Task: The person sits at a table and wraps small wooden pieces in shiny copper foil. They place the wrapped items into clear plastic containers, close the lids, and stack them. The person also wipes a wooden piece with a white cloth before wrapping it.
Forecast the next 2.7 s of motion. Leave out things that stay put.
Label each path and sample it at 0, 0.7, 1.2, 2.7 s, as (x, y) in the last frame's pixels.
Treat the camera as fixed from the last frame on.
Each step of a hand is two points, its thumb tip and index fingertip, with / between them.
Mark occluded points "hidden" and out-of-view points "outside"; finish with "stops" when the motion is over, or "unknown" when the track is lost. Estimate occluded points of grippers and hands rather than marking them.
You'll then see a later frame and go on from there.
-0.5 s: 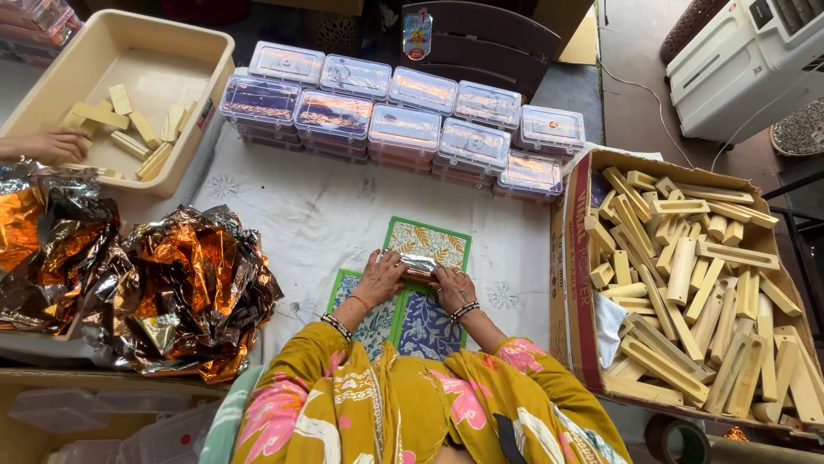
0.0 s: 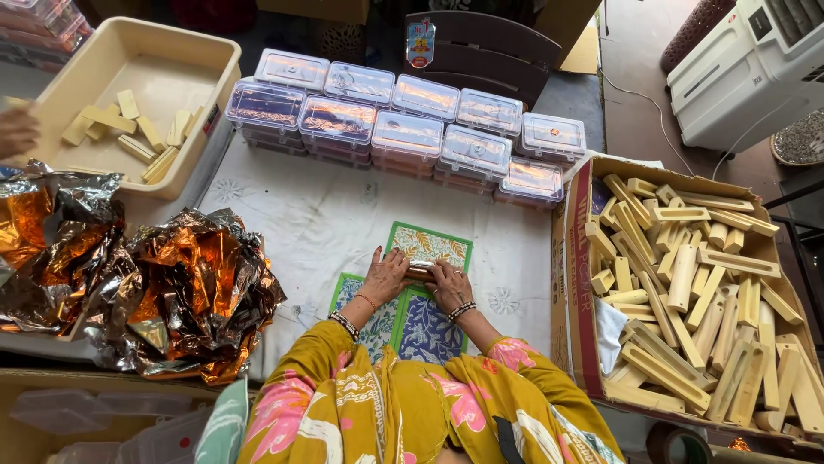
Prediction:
copper foil-wrapped wooden piece: (420, 269) (420, 274) (435, 250) (429, 288)
left hand: (409, 282)/(406, 263) (399, 274)/(407, 261) (406, 256)/(390, 233) (410, 243)/(406, 233)
right hand: (427, 284)/(429, 265) (430, 290)/(432, 267) (450, 272)/(449, 263) (451, 313)/(447, 293)

